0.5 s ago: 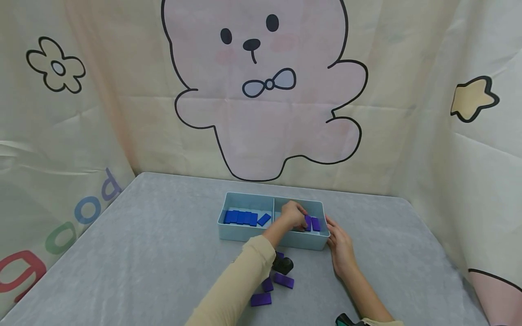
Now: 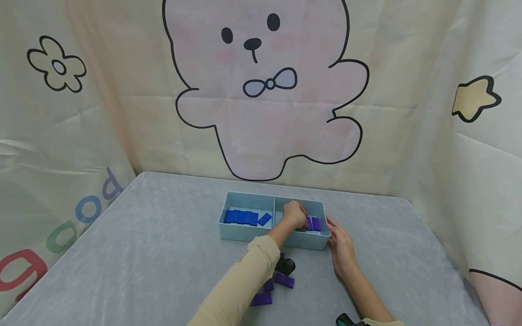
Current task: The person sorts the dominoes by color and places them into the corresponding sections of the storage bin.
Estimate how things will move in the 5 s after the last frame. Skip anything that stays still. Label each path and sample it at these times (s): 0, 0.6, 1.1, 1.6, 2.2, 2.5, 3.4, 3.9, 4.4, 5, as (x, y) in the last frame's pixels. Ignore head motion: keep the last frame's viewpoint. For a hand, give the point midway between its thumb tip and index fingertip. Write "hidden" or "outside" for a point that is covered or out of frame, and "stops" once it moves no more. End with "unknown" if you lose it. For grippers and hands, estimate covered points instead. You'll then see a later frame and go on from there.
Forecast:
left hand: (312, 224) (313, 224) (313, 221) (317, 219) (312, 215) (306, 219) (282, 244) (273, 256) (271, 261) (271, 264)

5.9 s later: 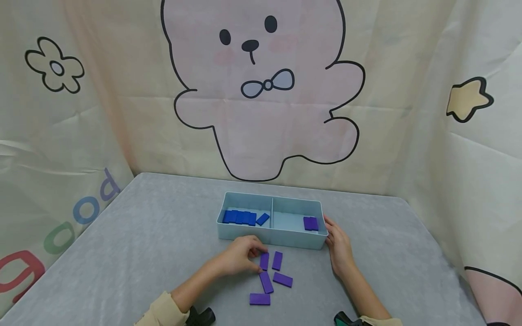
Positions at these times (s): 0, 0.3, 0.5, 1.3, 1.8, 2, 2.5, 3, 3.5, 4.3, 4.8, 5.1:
purple domino: (264, 261) (265, 259) (266, 258) (269, 254) (270, 247) (274, 241) (278, 228) (283, 219) (290, 212) (300, 212) stops
left hand: (268, 264) (270, 263) (270, 262) (273, 256) (275, 249) (279, 244) (283, 230) (288, 220) (295, 214) (305, 215) stops

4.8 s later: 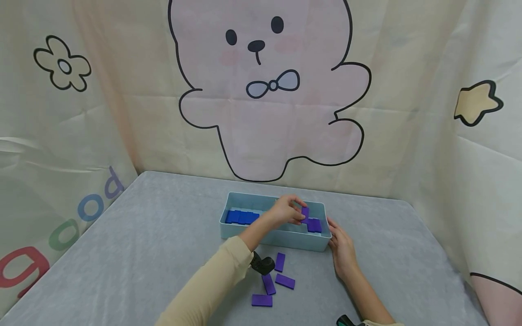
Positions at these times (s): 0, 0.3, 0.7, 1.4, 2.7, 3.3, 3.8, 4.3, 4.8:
left hand: (310, 214) (310, 214) (308, 218) (307, 223) (309, 221) (313, 217) (312, 216) (307, 222) (298, 239)

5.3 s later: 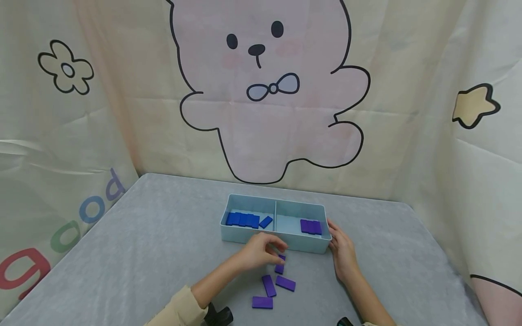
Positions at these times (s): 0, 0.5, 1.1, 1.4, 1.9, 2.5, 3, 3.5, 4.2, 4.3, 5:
purple domino: (280, 264) (280, 265) (280, 265) (280, 266) (281, 267) (281, 259) (282, 253) (281, 250) (289, 239) (290, 236) (295, 221)
left hand: (289, 258) (285, 265) (285, 267) (285, 269) (286, 269) (286, 262) (286, 256) (286, 253) (294, 241) (296, 238) (302, 222)

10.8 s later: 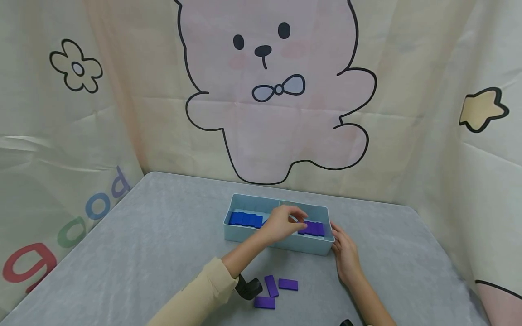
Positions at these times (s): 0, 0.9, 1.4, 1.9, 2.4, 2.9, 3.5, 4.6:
purple domino: (288, 284) (288, 284) (288, 285) (289, 283) (288, 283) (290, 283) (294, 279) (298, 256)
left hand: (312, 224) (304, 263) (298, 281) (297, 286) (296, 286) (294, 287) (298, 284) (304, 259)

